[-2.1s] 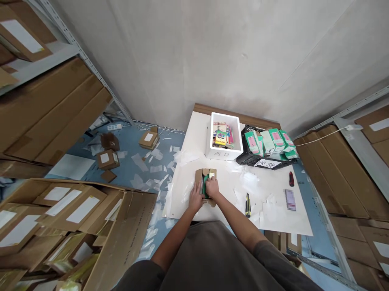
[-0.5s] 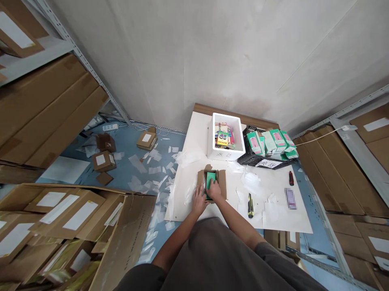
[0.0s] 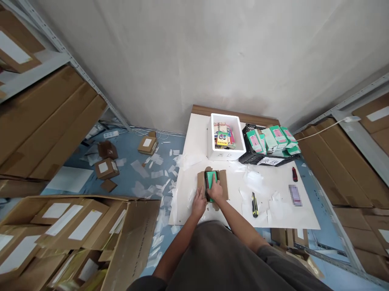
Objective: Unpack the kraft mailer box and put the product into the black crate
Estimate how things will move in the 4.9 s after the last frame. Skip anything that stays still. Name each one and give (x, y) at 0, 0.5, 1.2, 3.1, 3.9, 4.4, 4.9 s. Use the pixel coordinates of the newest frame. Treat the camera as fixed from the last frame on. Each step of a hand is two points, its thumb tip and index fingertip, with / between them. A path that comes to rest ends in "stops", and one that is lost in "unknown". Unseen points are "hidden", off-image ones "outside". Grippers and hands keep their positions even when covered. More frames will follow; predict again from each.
green and pink product box: (211, 182) (234, 186) (242, 194) (244, 187) (253, 194) stops
white can-shaped tumbler: hidden hidden hidden (258, 181) (267, 165) stops
left hand: (205, 202)/(208, 202) (198, 201)/(202, 198) (247, 196)/(244, 186) (244, 196)/(241, 183) (270, 178)/(258, 159) (268, 182)/(259, 155) (270, 185)/(258, 155)
right hand: (208, 188)/(215, 174) (234, 189)/(237, 176) (240, 200)/(240, 189) (258, 185)/(261, 182) (278, 172)/(270, 153) (267, 174)/(269, 152) (266, 178)/(271, 155)

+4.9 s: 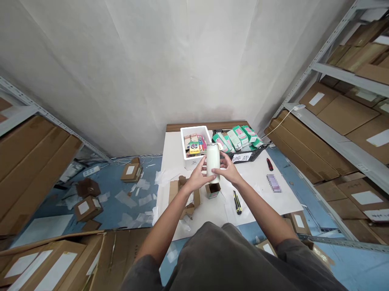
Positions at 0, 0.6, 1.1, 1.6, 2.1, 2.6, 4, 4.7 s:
white can-shaped tumbler: (213, 161) (211, 161) (213, 161) (215, 164) (216, 167) (213, 177) (214, 189) hidden
left hand: (216, 176)/(206, 154) (215, 176)/(203, 154) (217, 179)/(204, 155) (220, 182)/(208, 157) (217, 185)/(209, 161) (217, 170)/(214, 160) (217, 191)/(213, 182) (209, 187)/(207, 184)
right hand: (212, 171)/(218, 151) (210, 171)/(216, 152) (212, 173)/(217, 152) (214, 174)/(220, 153) (216, 176)/(219, 157) (215, 187)/(217, 170) (219, 187)/(220, 190) (216, 195)/(214, 191)

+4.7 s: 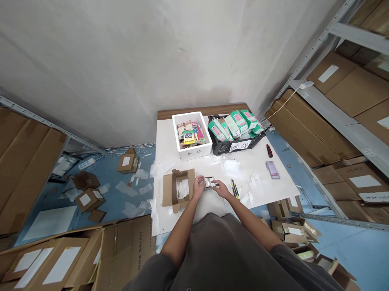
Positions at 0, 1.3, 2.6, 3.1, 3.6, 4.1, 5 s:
kraft mailer box: (179, 188) (179, 188) (179, 188) (179, 188) (182, 189) (186, 188) (323, 192)
green and pink product box: (209, 184) (206, 180) (230, 119) stops
left hand: (206, 180)/(203, 176) (208, 183)/(201, 175) (238, 121)/(229, 117) (212, 143)/(208, 138) (176, 200)/(175, 190) unknown
right hand: (213, 187)/(211, 183) (209, 184)/(209, 174) (239, 122)/(240, 116) (230, 137)/(229, 129) (185, 185)/(182, 178) (193, 204)/(192, 204) (319, 215)/(317, 213)

